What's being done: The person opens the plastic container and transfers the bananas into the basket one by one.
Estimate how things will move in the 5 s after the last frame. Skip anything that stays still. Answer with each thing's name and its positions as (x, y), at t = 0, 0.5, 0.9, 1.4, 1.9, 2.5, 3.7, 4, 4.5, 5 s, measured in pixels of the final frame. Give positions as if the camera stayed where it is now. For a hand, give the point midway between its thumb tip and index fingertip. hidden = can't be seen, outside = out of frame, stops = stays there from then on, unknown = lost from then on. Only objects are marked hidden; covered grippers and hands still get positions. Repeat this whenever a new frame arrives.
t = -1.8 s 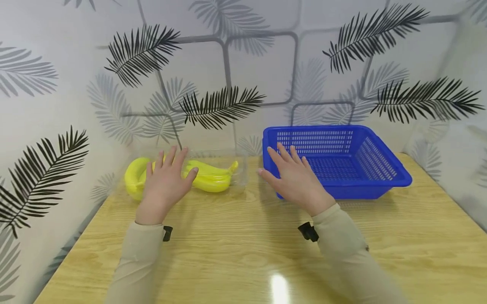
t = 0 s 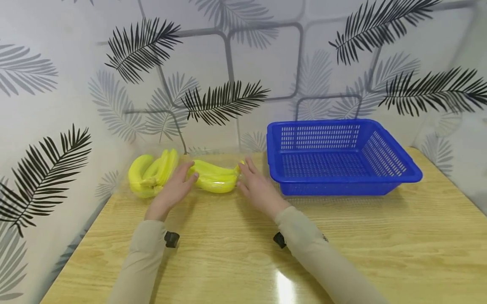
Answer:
clear plastic clamshell container: (217, 175) (221, 184) (221, 187) (221, 187) (220, 187) (220, 187) (222, 182) (222, 181) (222, 180) (223, 177)
bunch of three yellow bananas: (215, 177) (218, 188) (216, 192) (216, 191) (216, 191) (216, 189) (222, 185) stops
left hand: (201, 166) (203, 179) (205, 186) (207, 187) (206, 186) (201, 184) (206, 187) (206, 185) (207, 183) (206, 181)
right hand: (240, 170) (245, 183) (243, 191) (238, 188) (238, 189) (238, 191) (245, 163) (246, 158) (248, 155) (247, 152)

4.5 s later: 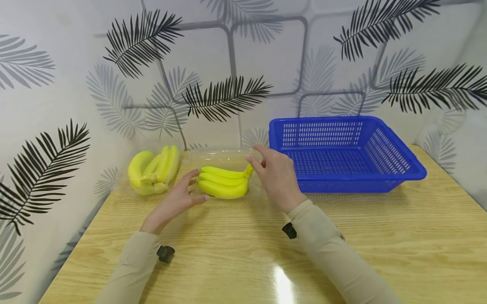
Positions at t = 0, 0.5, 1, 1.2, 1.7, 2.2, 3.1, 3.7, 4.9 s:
bunch of three yellow bananas: (224, 183) (224, 183) (224, 183) (224, 183) (224, 183) (222, 180) (225, 177) (227, 172) (228, 173)
right hand: (251, 152) (250, 149) (249, 151) (253, 148) (243, 156) (226, 168) (222, 179) (225, 175) (224, 173)

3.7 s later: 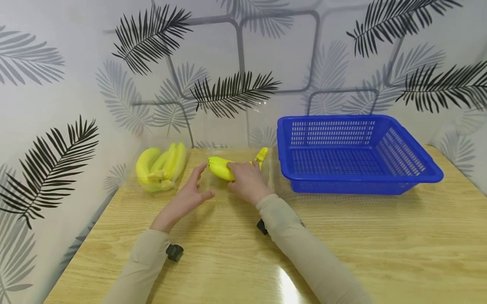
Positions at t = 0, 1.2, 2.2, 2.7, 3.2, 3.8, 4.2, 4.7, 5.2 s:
bunch of three yellow bananas: (234, 171) (235, 172) (236, 169) (232, 165) (224, 160) (239, 152) (258, 145) (296, 143) (334, 142)
right hand: (232, 173) (231, 172) (231, 169) (228, 165) (225, 160) (239, 151) (256, 145) (290, 143) (328, 143)

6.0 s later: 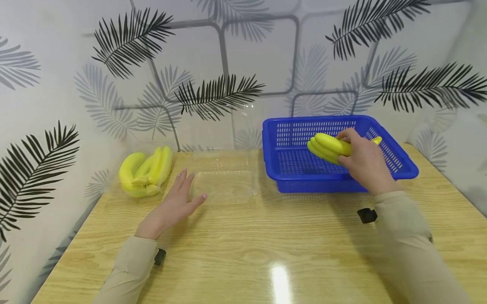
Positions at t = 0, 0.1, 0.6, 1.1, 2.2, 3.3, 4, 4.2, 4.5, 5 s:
clear plastic clamshell container: (222, 174) (222, 174) (221, 174) (223, 174) hidden (212, 194) stops
bunch of three yellow bananas: (340, 149) (338, 151) (327, 160) stops
clear plastic container of bananas: (145, 171) (145, 171) (145, 171) (145, 171) (145, 171) (145, 171) (145, 171) (143, 171) (142, 173) (140, 184)
right hand: (333, 148) (328, 149) (318, 153) (318, 153) (315, 151) (266, 153) (230, 165) (229, 167) (225, 168) (204, 177)

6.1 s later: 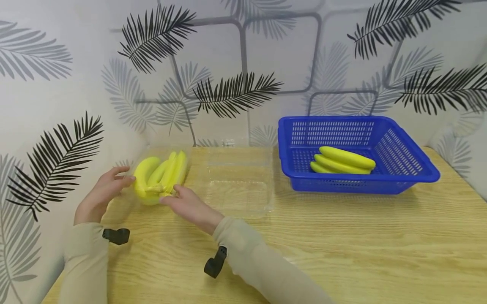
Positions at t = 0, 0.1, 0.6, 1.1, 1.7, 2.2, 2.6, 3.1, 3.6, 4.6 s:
clear plastic container of bananas: (160, 177) (159, 178) (167, 164) (200, 153) (261, 160) (282, 165) (294, 175) (321, 208) (331, 237) (331, 239)
left hand: (143, 169) (142, 170) (149, 159) (177, 150) (230, 159) (250, 166) (259, 174) (284, 200) (295, 223) (290, 225)
right hand: (174, 187) (175, 185) (193, 162) (231, 146) (292, 153) (313, 159) (325, 165) (354, 196) (359, 224) (350, 232)

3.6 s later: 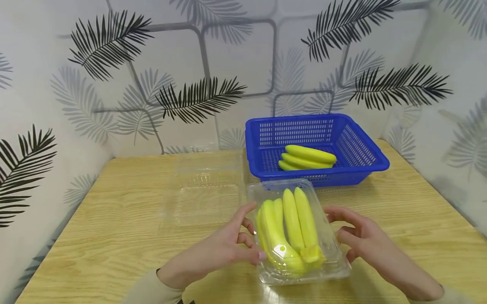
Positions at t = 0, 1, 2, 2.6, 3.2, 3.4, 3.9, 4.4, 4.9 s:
right hand: (321, 216) (312, 224) (285, 249) (284, 248) (286, 247) (286, 245) (286, 246) (282, 245) (284, 240)

